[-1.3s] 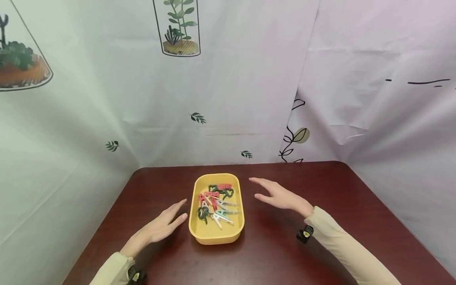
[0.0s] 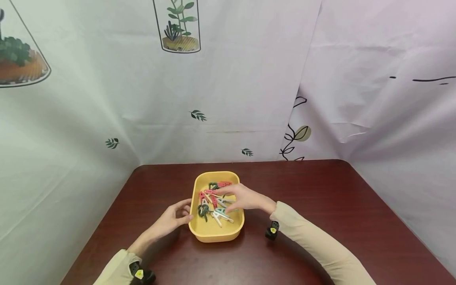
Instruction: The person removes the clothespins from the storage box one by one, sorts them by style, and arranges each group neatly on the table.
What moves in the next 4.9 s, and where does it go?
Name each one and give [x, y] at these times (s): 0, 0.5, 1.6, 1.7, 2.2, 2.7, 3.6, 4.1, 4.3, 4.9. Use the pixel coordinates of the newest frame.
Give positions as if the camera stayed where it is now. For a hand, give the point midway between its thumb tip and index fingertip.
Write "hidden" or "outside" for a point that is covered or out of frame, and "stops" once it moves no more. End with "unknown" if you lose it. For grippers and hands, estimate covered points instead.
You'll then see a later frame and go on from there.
dark green round clip: [204, 211] [204, 211] [203, 212] [203, 212] [204, 213] [207, 207] [226, 190] [230, 190] [233, 190] [244, 188]
right hand: [215, 205] [205, 210] [200, 212] [201, 211] [200, 216] [204, 210] [220, 195] [230, 194] [232, 194] [240, 192]

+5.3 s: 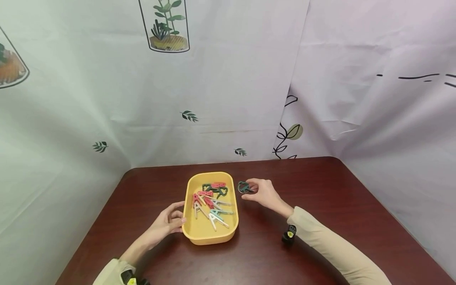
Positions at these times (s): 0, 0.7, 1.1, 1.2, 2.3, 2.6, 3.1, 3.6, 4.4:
dark green round clip: [244, 188] [253, 185] [256, 184] [257, 184] stops
right hand: [240, 191] [250, 189] [253, 188] [254, 188] [255, 189] [253, 184] [240, 179] [226, 180] [211, 190]

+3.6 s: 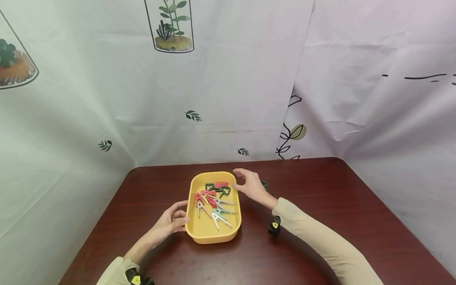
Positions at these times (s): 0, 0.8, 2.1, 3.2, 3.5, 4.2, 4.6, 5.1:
dark green round clip: [210, 188] [210, 188] [210, 189] [212, 184] [215, 184] [229, 184] [239, 183] [252, 183]
right hand: [229, 179] [214, 189] [203, 192] [205, 186] [209, 186] [222, 185] [232, 186] [245, 186]

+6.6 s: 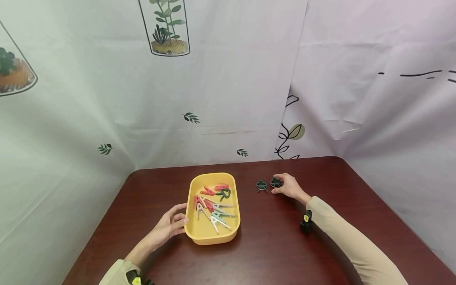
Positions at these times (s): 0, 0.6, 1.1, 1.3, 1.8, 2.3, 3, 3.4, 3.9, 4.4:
right hand: [271, 185] [270, 185] [267, 177] [261, 178] [244, 183] [226, 188] [215, 196] [212, 197] [210, 199] [207, 195]

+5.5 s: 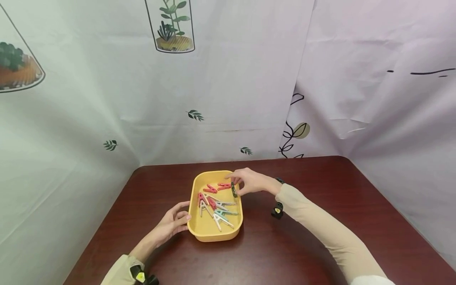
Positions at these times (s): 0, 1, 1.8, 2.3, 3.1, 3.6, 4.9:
dark green round clip: [234, 190] [239, 190] [263, 176] [281, 174] [292, 180] stops
right hand: [227, 188] [242, 190] [268, 177] [286, 176] [295, 182] [294, 186] [260, 178]

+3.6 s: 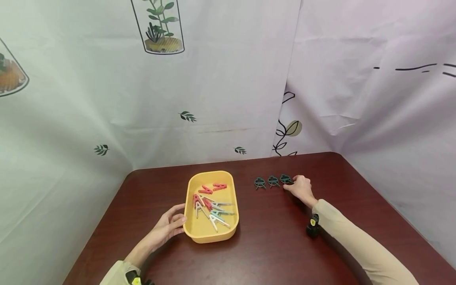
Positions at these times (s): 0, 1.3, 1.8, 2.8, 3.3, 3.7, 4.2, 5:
small red clothespin: [208, 203] [208, 203] [208, 203] [208, 203] [208, 204] [208, 202] [210, 199] [213, 193]
right hand: [288, 184] [254, 177] [232, 188] [203, 204] [201, 203] [201, 207] [204, 206] [211, 196]

